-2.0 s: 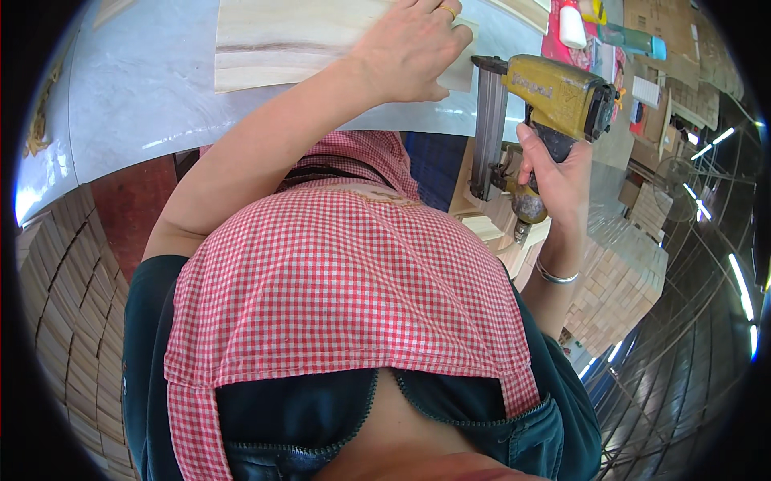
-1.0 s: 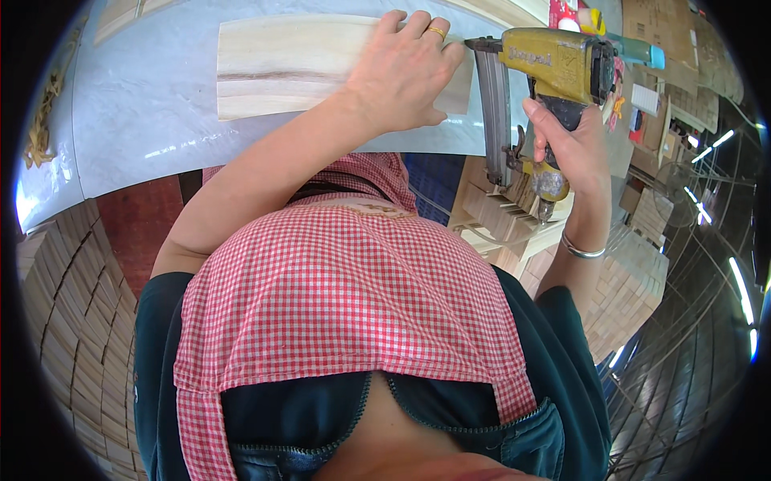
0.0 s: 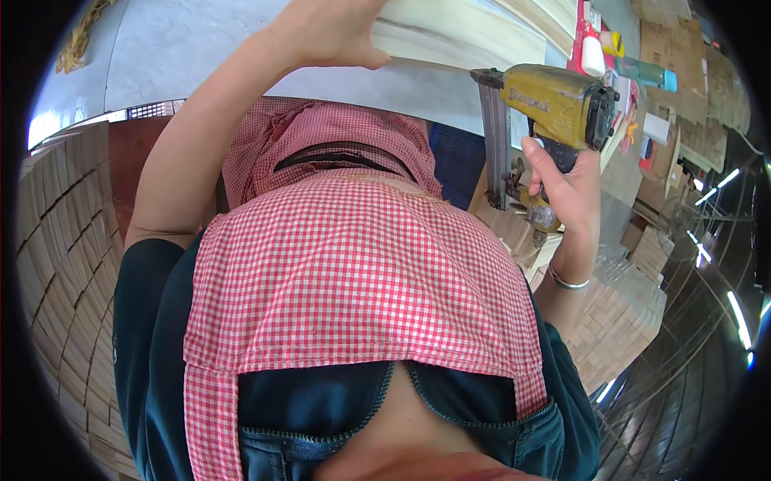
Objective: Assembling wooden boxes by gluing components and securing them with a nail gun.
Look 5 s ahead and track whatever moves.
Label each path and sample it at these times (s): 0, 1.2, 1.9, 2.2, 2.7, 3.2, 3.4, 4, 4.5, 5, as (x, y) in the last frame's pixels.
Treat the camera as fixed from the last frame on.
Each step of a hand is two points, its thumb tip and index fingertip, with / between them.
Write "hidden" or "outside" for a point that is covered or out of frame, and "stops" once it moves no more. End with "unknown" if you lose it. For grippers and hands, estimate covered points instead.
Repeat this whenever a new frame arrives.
yellow pneumatic nail gun: (542, 123) (528, 118) (506, 106) (491, 65) (484, 43) outside outside outside (586, 57) (580, 50)
wooden box with bottom panel: (452, 34) (453, 29) (438, 23) (425, 18) (411, 18) (419, 24) (419, 22) (425, 23) (459, 37) (462, 40)
left hand: (372, 67)/(378, 13) (392, 66)/outside (402, 65)/outside (399, 65)/outside (396, 57)/outside (400, 48)/outside (401, 45)/outside (400, 49)/outside (462, 71)/(473, 25) (458, 59)/(475, 21)
right hand: (527, 143)/(530, 155) (509, 139)/(513, 142) (488, 135)/(494, 134) (480, 104)/(492, 102) (478, 87)/(492, 80) (498, 35)/(508, 29) (497, 30)/(508, 27) (504, 32)/(514, 39) (574, 76)/(577, 88) (567, 70)/(570, 85)

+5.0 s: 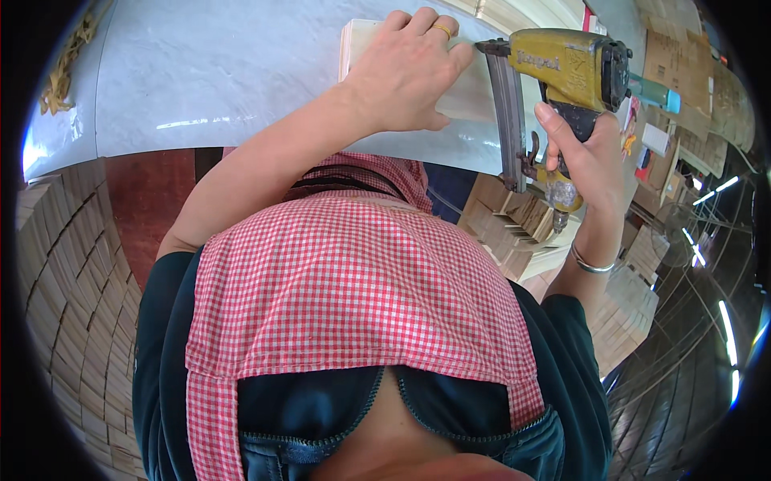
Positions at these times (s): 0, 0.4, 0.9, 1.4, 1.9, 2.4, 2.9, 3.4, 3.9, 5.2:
yellow pneumatic nail gun: (554, 94) (565, 83) (591, 124) (576, 142) (556, 138) stops
wooden box with bottom panel: (434, 70) (433, 73) (440, 73) (146, 75) (113, 123) hidden (113, 448) (111, 439) hidden hidden
grooved wooden strip folding into a box frame: hidden hidden hidden (260, 7) (260, 7) (260, 7) (260, 7) (260, 7) outside outside
left hand: (430, 89)/(447, 49) (449, 116)/(456, 59) (428, 99)/(449, 56) (123, 118)/(142, 94) (180, 167)/(164, 157) unknown
right hand: (540, 111)/(544, 123) (548, 103)/(557, 116) (579, 137)/(584, 139) (563, 154)/(582, 150) (481, 84)/(492, 69) (388, 68)/(395, 51) (385, 47)/(388, 37) (389, 43)/(392, 34) (460, 13)/outside (464, 21)/(469, 7)

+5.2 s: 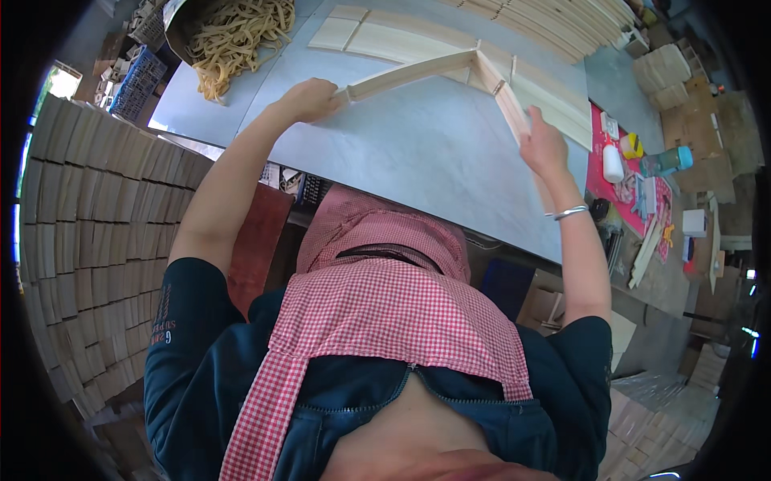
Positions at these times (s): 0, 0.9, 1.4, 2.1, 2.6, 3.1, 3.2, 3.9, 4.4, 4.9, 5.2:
grooved wooden strip folding into a box frame: (464, 66) (403, 139) (397, 137) (377, 125) (357, 119) (366, 119) (373, 122) (394, 127) (396, 127) (396, 127) (409, 131)
tan rubber band: hidden hidden hidden hidden hidden (338, 72) (348, 59) (346, 102) (344, 85) (347, 115) (352, 130)
left hand: (329, 98)/(325, 99) (350, 103)/(352, 91) (349, 137)/(348, 94) (351, 160)/(350, 104) (355, 165)/(356, 109) (349, 165)/(351, 108) (348, 165)/(349, 107) (344, 164)/(344, 93) (343, 161)/(338, 87) (345, 162)/(348, 103) (348, 152)/(346, 96)
right hand: (529, 135)/(531, 125) (424, 160)/(438, 155) (427, 159)/(440, 155) (360, 159)/(338, 146) (282, 69)/(270, 60) (345, 57)/(352, 61) (359, 58)/(363, 62) (350, 116)/(348, 117) (357, 80)/(357, 83) (345, 122)/(351, 121) (330, 181)/(340, 179)

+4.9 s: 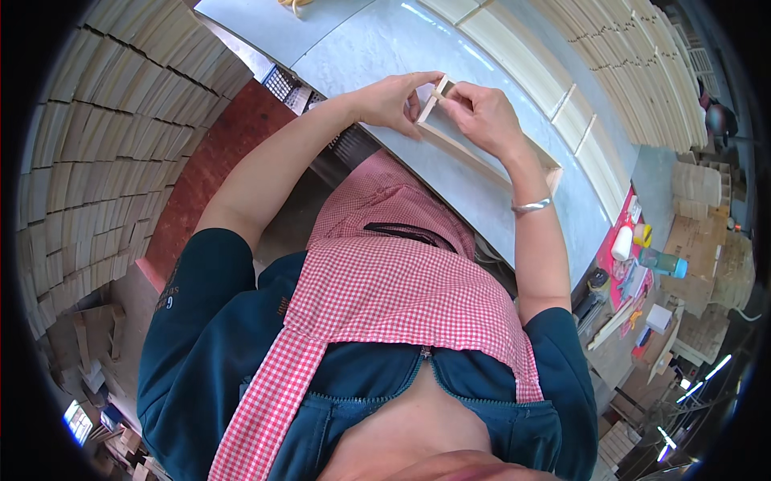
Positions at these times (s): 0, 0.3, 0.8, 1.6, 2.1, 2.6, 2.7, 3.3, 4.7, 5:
grooved wooden strip folding into a box frame: (489, 136) (495, 143) (495, 149) (489, 145) (494, 145) (486, 145) (483, 143) (498, 156) (485, 145) (479, 142)
tan rubber band: (438, 94) (437, 111) (470, 161) (471, 160) (472, 161) (470, 170) (467, 168) (488, 191) (432, 96) (424, 101)
left hand: (411, 137)/(439, 79) (415, 126)/(441, 72) (402, 129)/(431, 73) (407, 108)/(413, 105) (399, 105)/(405, 103) (463, 113)/(473, 75) (504, 174)/(532, 135) (511, 191)/(535, 137) (428, 97)/(425, 110) (423, 105)/(422, 115)
right hand: (441, 103)/(444, 104) (398, 155)/(408, 156) (558, 217)/(571, 196) (540, 199)/(551, 173) (540, 199)/(550, 171) (540, 200)/(550, 169) (540, 198)/(548, 170) (509, 217)/(518, 211) (450, 121)/(472, 89) unknown

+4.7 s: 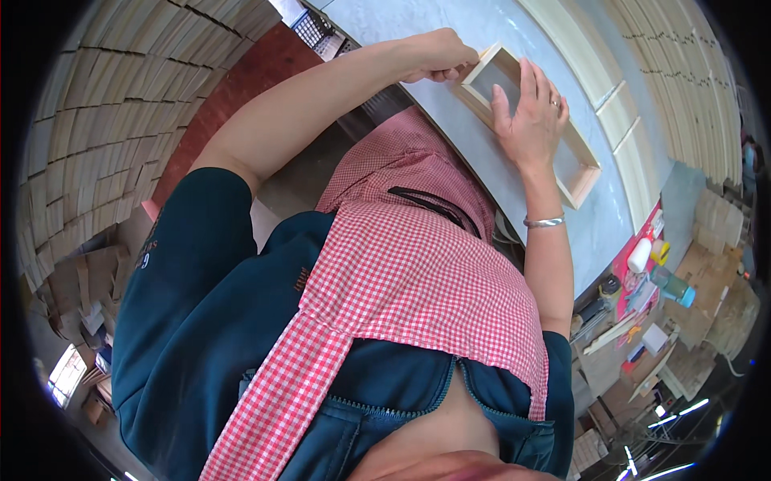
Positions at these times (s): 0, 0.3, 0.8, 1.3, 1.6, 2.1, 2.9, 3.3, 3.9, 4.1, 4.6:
grooved wooden strip folding into a box frame: (530, 124) (528, 122) (515, 110) (554, 133) (541, 142) (542, 146) (541, 132) stops
tan rubber band: (478, 60) (468, 63) (496, 129) (548, 150) hidden hidden hidden hidden hidden hidden hidden
white glue bottle with red nozzle: (640, 254) (640, 254) (640, 254) (640, 254) (640, 254) (637, 251) (558, 161) (543, 148) (560, 153) (557, 158) (549, 159)
left hand: (474, 60)/(469, 73) (467, 68)/(465, 78) (469, 52)/(468, 59) (484, 52)/(487, 53) (457, 85)/(459, 78) (455, 88)/(459, 78) (480, 107)/(484, 77) (481, 108)/(486, 78) (470, 99)/(492, 64) (456, 85)/(486, 59) (446, 88)/(464, 65)

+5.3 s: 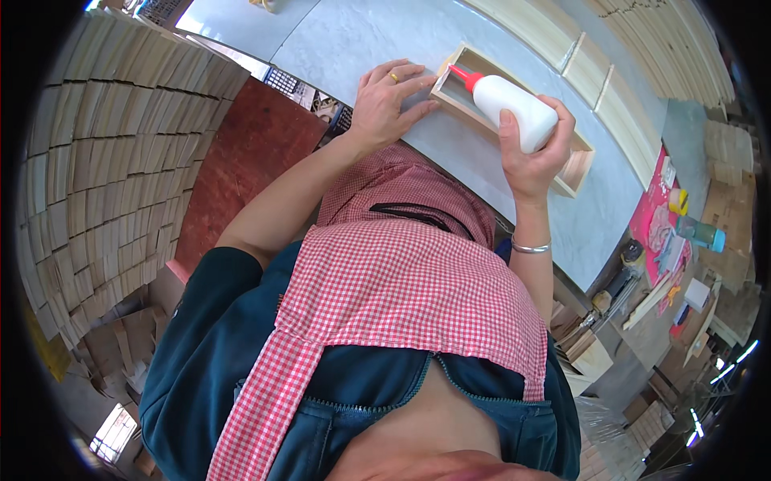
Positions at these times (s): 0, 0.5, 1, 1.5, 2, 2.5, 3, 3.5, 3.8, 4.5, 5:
white glue bottle with red nozzle: (512, 111) (529, 89) (583, 148) (616, 199) (619, 222) (598, 247) (502, 146) (550, 188) (577, 221) (609, 252) (672, 208)
left hand: (434, 106)/(434, 80) (432, 105)/(432, 81) (430, 103)/(430, 80) (426, 100)/(426, 77) (424, 98)/(424, 75) (425, 96)/(424, 74) (435, 101)/(432, 77) (432, 100)/(433, 77) (427, 98)/(428, 75) (419, 94)/(419, 72) (397, 96)/(403, 77)
right hand: (499, 112)/(540, 97) (516, 90)/(557, 81) (571, 142)/(605, 144) (608, 191)/(632, 198) (613, 212)/(635, 220) (591, 238)/(615, 239) (498, 137)/(535, 128) (543, 179)/(576, 175) (573, 213)/(599, 211) (608, 251)/(623, 257) (657, 201)/(667, 212)

